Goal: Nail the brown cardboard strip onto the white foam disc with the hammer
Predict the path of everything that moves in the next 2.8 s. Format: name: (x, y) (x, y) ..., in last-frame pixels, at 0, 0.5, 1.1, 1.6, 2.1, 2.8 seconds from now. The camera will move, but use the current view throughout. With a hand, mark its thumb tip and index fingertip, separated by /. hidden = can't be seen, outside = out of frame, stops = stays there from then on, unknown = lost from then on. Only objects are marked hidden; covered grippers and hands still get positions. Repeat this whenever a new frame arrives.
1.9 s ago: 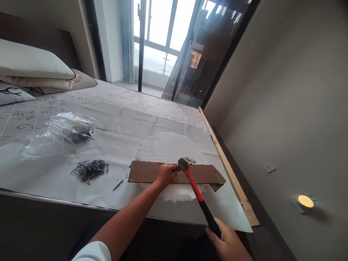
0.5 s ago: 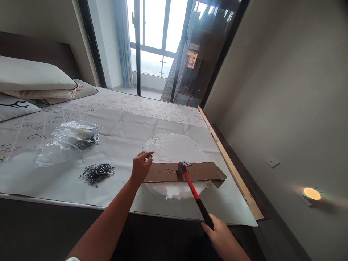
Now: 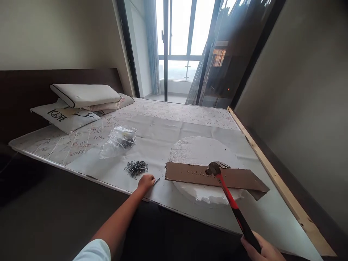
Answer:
claw hammer with red and black handle: (230, 197) (235, 200) (252, 198) (254, 197) (252, 195) (248, 189)
small dark metal nail: (156, 181) (161, 178) (230, 161) (235, 160) (228, 162) (219, 165)
left hand: (154, 180)/(155, 181) (155, 177)/(156, 177) (199, 166)/(199, 168) (215, 164)/(216, 167) (215, 165)/(217, 166) (215, 168)/(217, 169)

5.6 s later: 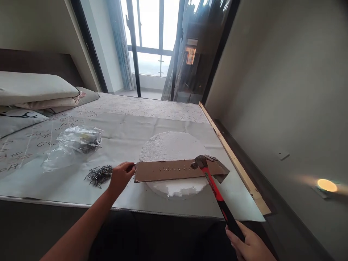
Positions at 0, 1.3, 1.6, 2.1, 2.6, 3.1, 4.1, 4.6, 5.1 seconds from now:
claw hammer with red and black handle: (216, 193) (219, 189) (211, 184) (212, 182) (208, 186) (212, 182) (203, 191) (191, 192) (117, 177)
small dark metal nail: (134, 166) (189, 164) (188, 164) (188, 166) (187, 167) (186, 166) (184, 169) hidden hidden
left hand: (135, 168)/(136, 167) (188, 165)/(190, 166) (188, 166)/(190, 167) (187, 167)/(189, 168) (187, 167)/(188, 168) (186, 168)/(188, 169) (163, 160)/(167, 158) (170, 197)/(172, 192) (122, 170)/(121, 170)
right hand: (224, 227)/(223, 235) (228, 218)/(226, 227) (221, 212)/(220, 219) (217, 212)/(218, 218) (215, 209)/(216, 218) (217, 210)/(220, 221) (210, 220)/(209, 221) (196, 226)/(195, 229) (160, 216)/(157, 203)

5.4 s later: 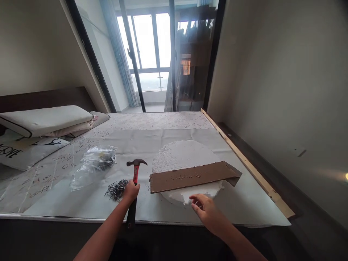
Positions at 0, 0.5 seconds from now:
claw hammer with red and black handle: (134, 191) (142, 188)
left hand: (137, 184)/(136, 183) (145, 186)/(143, 186)
right hand: (193, 204)/(188, 201) (201, 177)/(202, 178)

